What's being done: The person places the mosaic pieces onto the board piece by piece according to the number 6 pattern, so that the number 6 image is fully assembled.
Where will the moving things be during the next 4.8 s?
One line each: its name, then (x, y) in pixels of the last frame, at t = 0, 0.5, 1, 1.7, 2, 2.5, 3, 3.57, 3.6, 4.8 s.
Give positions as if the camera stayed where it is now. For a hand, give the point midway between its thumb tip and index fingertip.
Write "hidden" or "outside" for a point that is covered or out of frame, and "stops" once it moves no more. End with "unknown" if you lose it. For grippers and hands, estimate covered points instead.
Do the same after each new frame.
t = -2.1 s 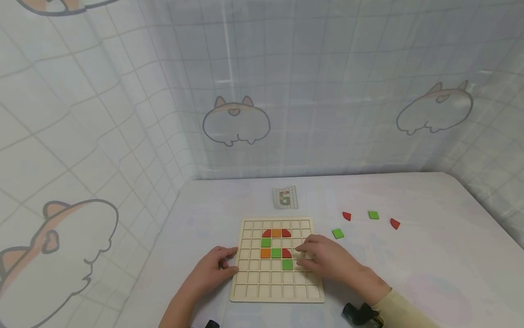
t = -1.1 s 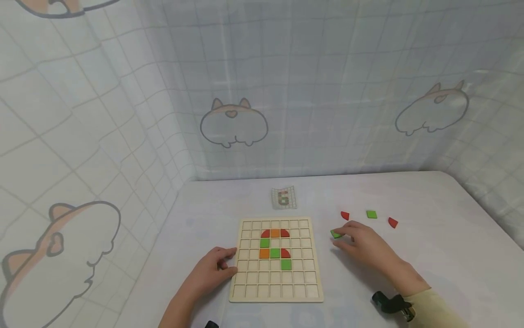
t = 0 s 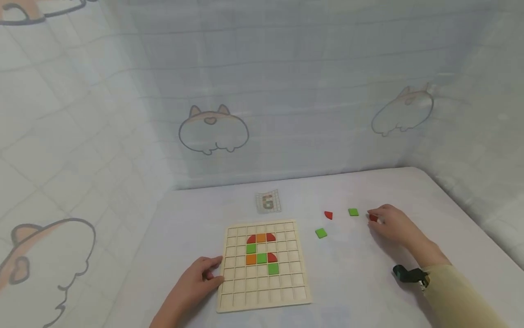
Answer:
red quarter-circle mosaic piece: (373, 218) (373, 221) (371, 224) (371, 227) (371, 227) (372, 228) (370, 231) (372, 236) (372, 236) (344, 243)
right hand: (366, 221) (365, 226) (364, 229) (364, 233) (363, 233) (364, 235) (364, 237) (368, 241) (367, 242) (340, 250)

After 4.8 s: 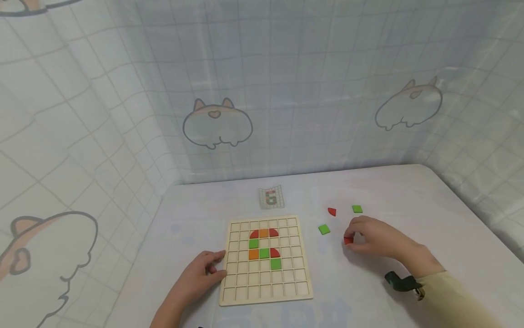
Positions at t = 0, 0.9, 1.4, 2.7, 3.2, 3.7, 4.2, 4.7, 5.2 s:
red quarter-circle mosaic piece: (348, 241) (300, 261) (280, 271) (275, 276) stops
right hand: (343, 248) (294, 266) (273, 279) (266, 284) (268, 274) (285, 255) (296, 246) (306, 236) (317, 231)

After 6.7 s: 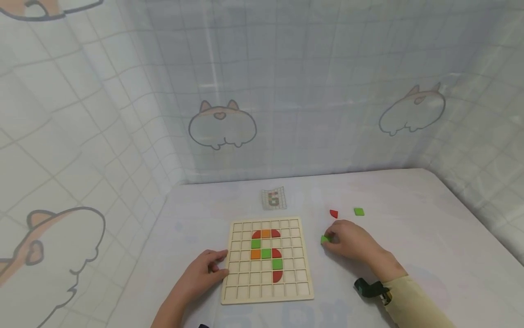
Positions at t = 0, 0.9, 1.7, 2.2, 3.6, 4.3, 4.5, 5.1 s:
green square mosaic piece: (325, 240) (298, 253) (276, 268) (268, 274) stops
right hand: (319, 245) (294, 258) (270, 273) (260, 282) (269, 268) (302, 240) (308, 235) (325, 220)

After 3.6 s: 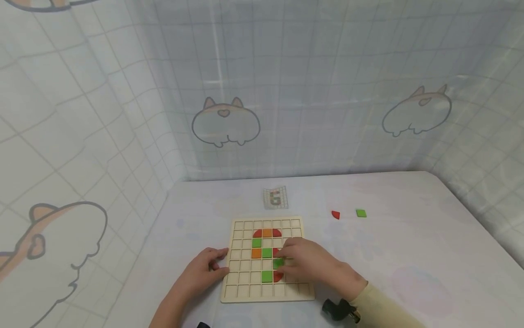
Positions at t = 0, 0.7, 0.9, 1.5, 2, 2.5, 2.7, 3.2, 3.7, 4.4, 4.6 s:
red quarter-circle mosaic piece: (336, 215) (336, 215) (336, 215) (336, 215) (335, 214) (335, 215) (329, 219) (305, 232) (285, 250) (261, 269) (255, 276)
right hand: (269, 268) (303, 241) (309, 235) (327, 220) (333, 218) (332, 221) (327, 224) (301, 238) (280, 257) (255, 275) (249, 282)

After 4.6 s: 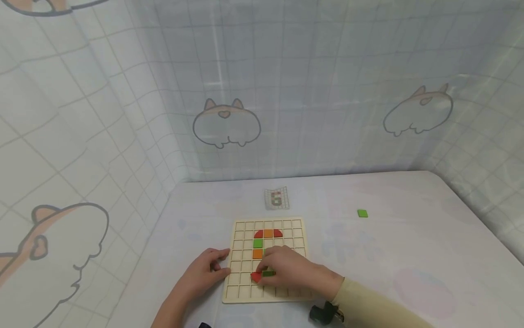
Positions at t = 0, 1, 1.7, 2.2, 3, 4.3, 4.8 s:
green square mosaic piece: (362, 213) (362, 213) (362, 213) (362, 213) (363, 212) (341, 218) (311, 230)
right hand: (250, 283) (252, 282) (297, 240) (324, 224) (353, 214) (333, 222) (303, 235)

